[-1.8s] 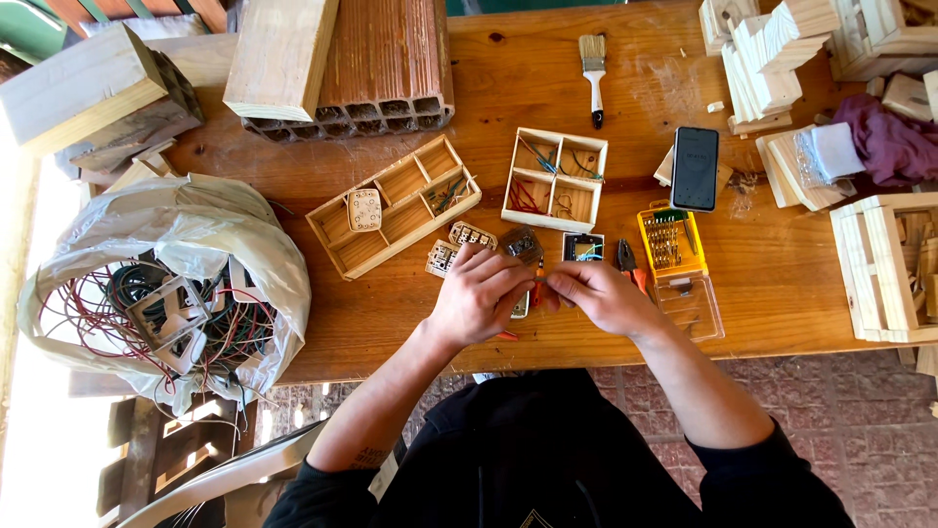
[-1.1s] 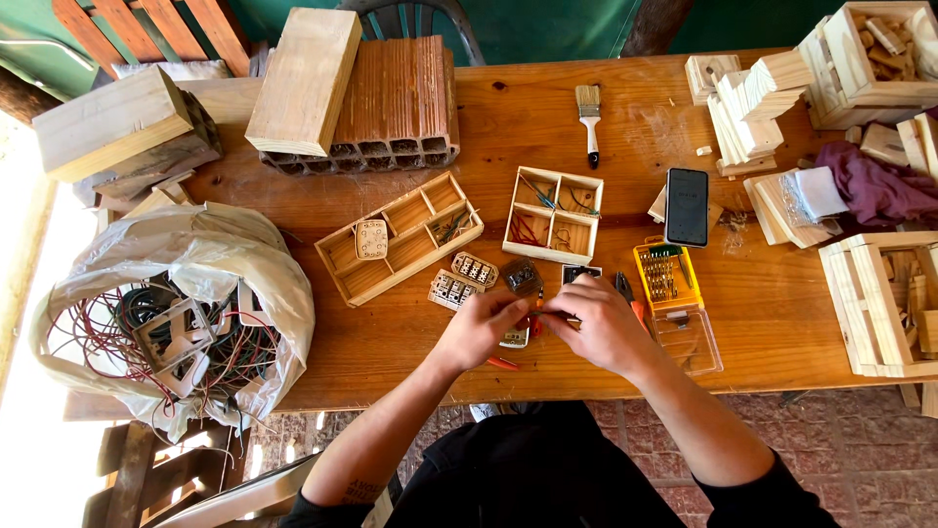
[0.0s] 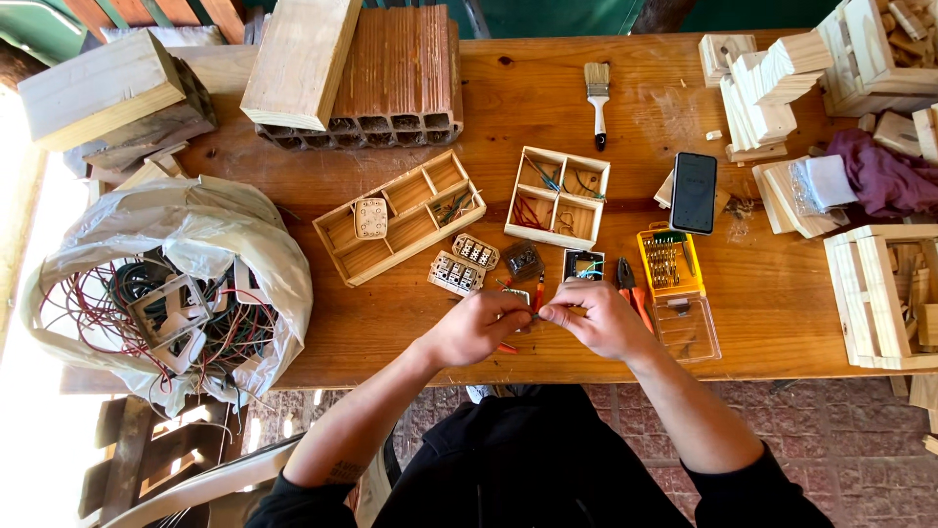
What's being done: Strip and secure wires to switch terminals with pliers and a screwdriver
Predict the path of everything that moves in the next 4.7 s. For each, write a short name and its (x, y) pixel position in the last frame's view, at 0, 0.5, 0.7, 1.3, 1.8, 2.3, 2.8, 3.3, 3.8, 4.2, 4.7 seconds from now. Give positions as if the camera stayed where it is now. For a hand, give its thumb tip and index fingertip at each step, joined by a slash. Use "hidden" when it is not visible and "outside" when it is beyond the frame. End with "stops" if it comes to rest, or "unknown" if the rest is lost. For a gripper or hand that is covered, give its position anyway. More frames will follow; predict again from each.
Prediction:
short blue and green wires: (533, 312) (531, 295) hidden hidden hidden hidden (537, 279) (548, 298) (553, 297) (551, 300) (557, 294)
left hand: (528, 317)/(532, 324) (524, 301)/(527, 317) (525, 293)/(517, 296) (523, 293)/(519, 294) (530, 297)/(533, 310) (525, 298)/(523, 308) (504, 268)/(505, 265) (540, 299)/(549, 311) (537, 308)/(541, 319) (548, 305)/(557, 321) (543, 305)/(552, 327)
right hand: (539, 308)/(548, 328) (542, 292)/(542, 292) (545, 292)/(549, 287) (540, 292)/(551, 289) (539, 296)/(554, 295) (545, 297)/(550, 296) (550, 277)/(545, 283) (554, 282)/(542, 288) (563, 282)/(554, 290) (556, 285)/(547, 299) (555, 301)/(544, 300)

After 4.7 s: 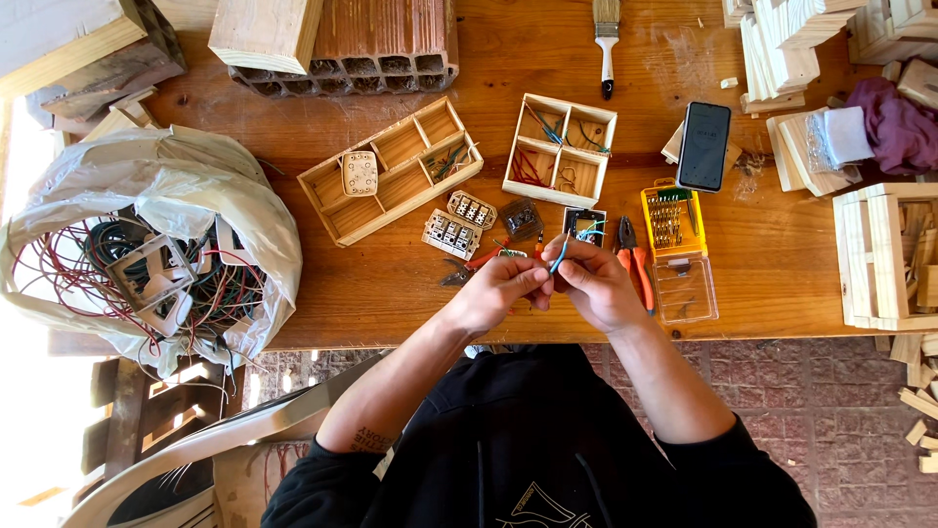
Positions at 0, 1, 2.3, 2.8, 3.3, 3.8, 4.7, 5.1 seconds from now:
beige switch housing: (513, 257) (513, 257) (513, 257) (513, 257) (513, 257) (518, 266) (512, 212) (500, 218)
short blue and green wires: (560, 257) (557, 255) (555, 257) (565, 243) (575, 238) (574, 236) (542, 291) (545, 283)
left hand: (545, 269)/(554, 292) (543, 274)/(550, 292) (529, 281)/(531, 287) (530, 271)/(535, 277) (504, 281)/(484, 283) (519, 292)/(500, 277) (527, 294)/(522, 267) (528, 297)/(523, 275)
right hand: (558, 264)/(546, 264) (550, 260)/(541, 254) (546, 251)/(563, 264) (549, 254)/(548, 253) (562, 248)/(559, 248) (559, 251)/(554, 247) (548, 283)/(545, 279) (546, 272)/(539, 268)

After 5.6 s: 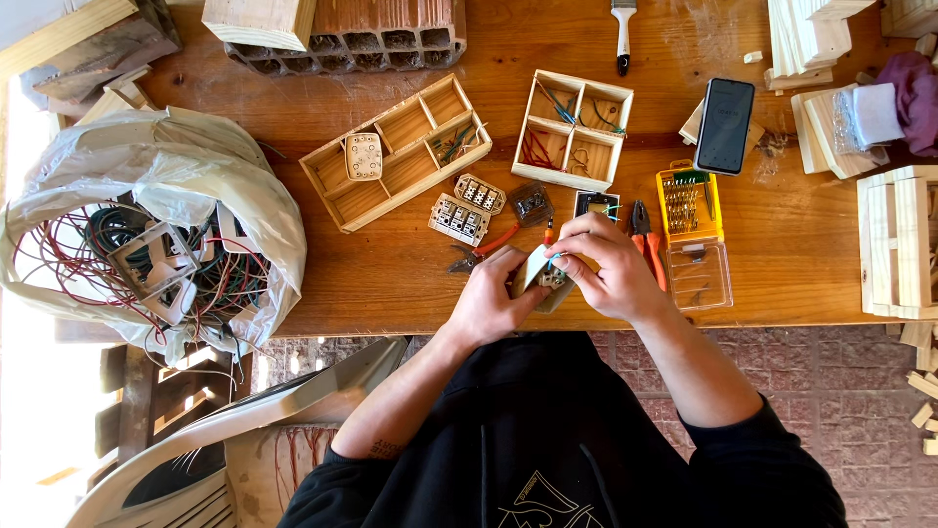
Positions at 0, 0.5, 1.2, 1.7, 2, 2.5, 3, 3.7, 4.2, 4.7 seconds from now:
beige switch housing: (547, 279) (557, 296) (560, 298) (543, 267) (535, 262) (519, 223) (530, 228) (517, 223) (511, 219) (501, 226)
short blue and green wires: (554, 260) (555, 269) (556, 264) (529, 232) (521, 230) (506, 198) (520, 201) (504, 202) stops
left hand: (544, 291)/(536, 269) (550, 299)/(542, 272) (552, 290)/(548, 258) (524, 266)/(524, 221) (512, 226)/(524, 221) (501, 191)/(511, 188) (517, 204)/(531, 196) (503, 201)/(514, 200) (497, 202)/(513, 202) (488, 198)/(506, 199)
right hand: (555, 258)/(550, 252) (557, 258)/(551, 257) (556, 255)/(543, 256) (563, 247)/(549, 239) (550, 240)/(539, 230) (578, 211)/(547, 211) (553, 227)/(536, 220) (550, 228)/(518, 231) (535, 238)/(524, 246) (528, 254)/(557, 249)

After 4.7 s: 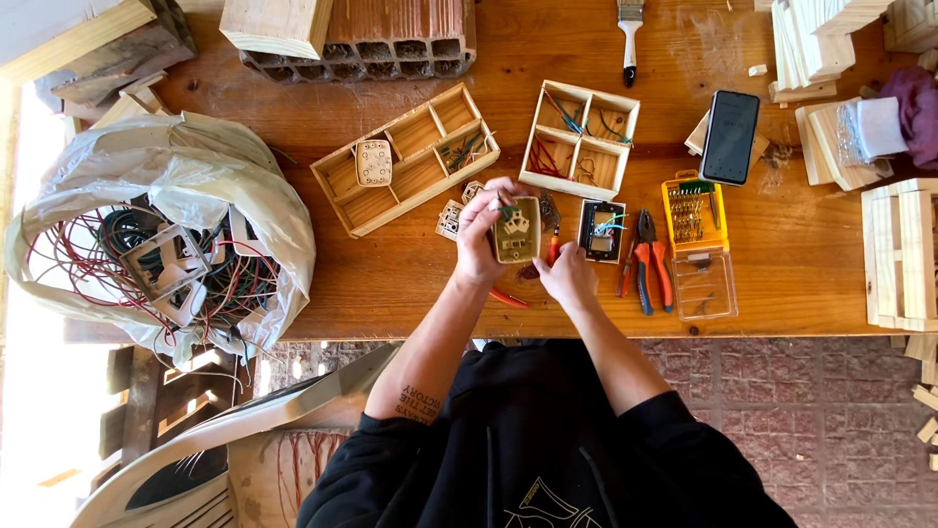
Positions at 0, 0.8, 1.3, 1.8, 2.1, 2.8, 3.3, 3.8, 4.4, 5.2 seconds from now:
beige switch housing: (516, 230) (531, 252) (529, 252) (531, 252) (530, 254) (530, 254) (529, 253) (530, 255) stops
short blue and green wires: (506, 210) (524, 234) (528, 233) (533, 233) (533, 234) (535, 239) (533, 234) (535, 236) (538, 243) (540, 243)
red and yellow screwdriver: (554, 248) (582, 272) (568, 269) stops
left hand: (497, 205)/(515, 207) (515, 229)/(530, 235) (519, 232)/(536, 235) (526, 235)/(541, 239) (525, 234)/(541, 239) (524, 235)/(539, 239) (521, 232)/(536, 238) (525, 234)/(540, 239) (531, 237)/(544, 242) (531, 240)/(545, 244)
right hand: (533, 262)/(562, 257) (579, 275)/(576, 263) (579, 276)/(581, 266) (572, 280)/(585, 265) (575, 278)/(581, 268) (579, 280)/(584, 266) (578, 282)/(582, 269) (567, 279)/(578, 271) (559, 288)/(574, 271) (567, 285)/(579, 266)

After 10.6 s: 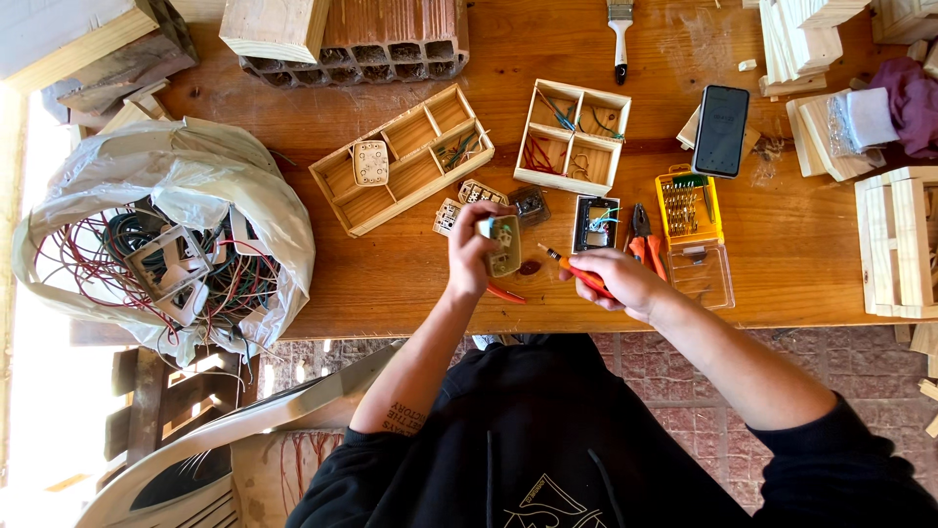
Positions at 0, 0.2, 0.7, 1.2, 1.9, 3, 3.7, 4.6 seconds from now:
beige switch housing: (500, 245) (492, 244) (495, 270) (515, 288) (521, 278) (554, 257) (568, 250) (512, 240)
short blue and green wires: (490, 223) (474, 219) (480, 247) (499, 261) (506, 254) (538, 232) (552, 225) (500, 216)
red and yellow screwdriver: (580, 273) (565, 256) (579, 244) (563, 272) (552, 266) (592, 245) (613, 236) (556, 227)
left hand: (499, 246)/(503, 212) (476, 231)/(473, 200) (487, 258)/(487, 237) (517, 289)/(513, 249) (524, 278)/(519, 239) (554, 253)/(549, 218) (570, 247)/(565, 211) (515, 238)/(517, 205)
right hand: (572, 258)/(561, 278) (559, 259)/(557, 258) (582, 249)/(597, 232) (559, 276)/(572, 255) (563, 275)/(558, 255) (602, 252)/(602, 242) (623, 252)/(618, 236) (573, 232)/(571, 225)

